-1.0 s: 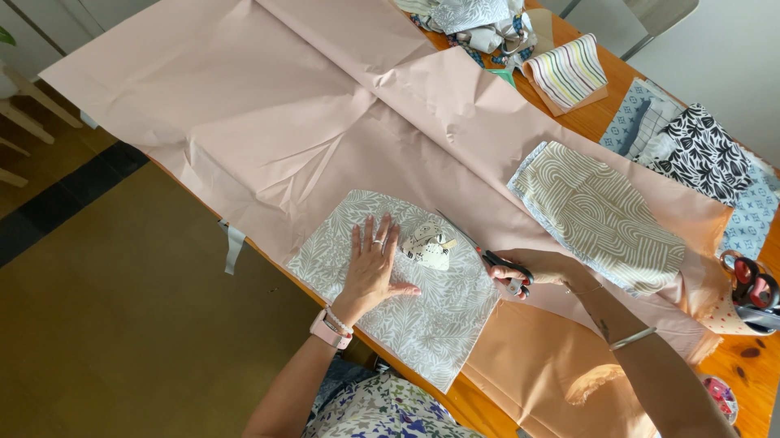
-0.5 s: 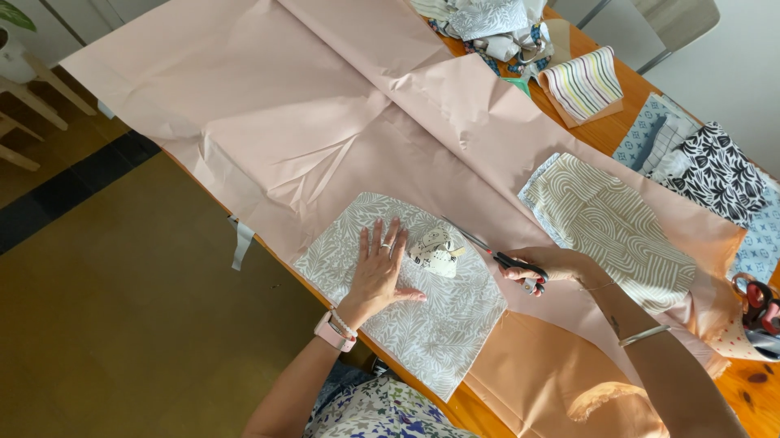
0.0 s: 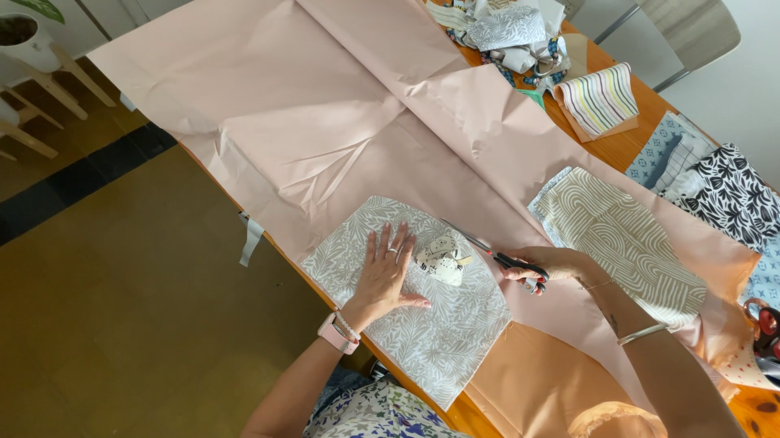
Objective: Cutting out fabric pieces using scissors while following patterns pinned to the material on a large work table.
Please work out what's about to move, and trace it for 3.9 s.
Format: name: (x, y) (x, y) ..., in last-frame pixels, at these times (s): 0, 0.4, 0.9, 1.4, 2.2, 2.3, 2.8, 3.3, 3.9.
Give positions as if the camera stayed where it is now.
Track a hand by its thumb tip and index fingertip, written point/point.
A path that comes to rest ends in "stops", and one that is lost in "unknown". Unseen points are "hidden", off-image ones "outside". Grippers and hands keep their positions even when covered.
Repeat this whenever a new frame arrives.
black and red handled scissors: (503, 258) (502, 253) (489, 243) (480, 237) (462, 221) (461, 221) (446, 209) (439, 204) (437, 199)
right hand: (501, 278)/(507, 278) (502, 273)/(509, 272) (489, 262)/(496, 262) (481, 255)/(489, 254) (464, 239)/(467, 236) (459, 238)/(464, 235) (447, 229)/(450, 225) (443, 225)/(449, 217) (446, 222)/(447, 211)

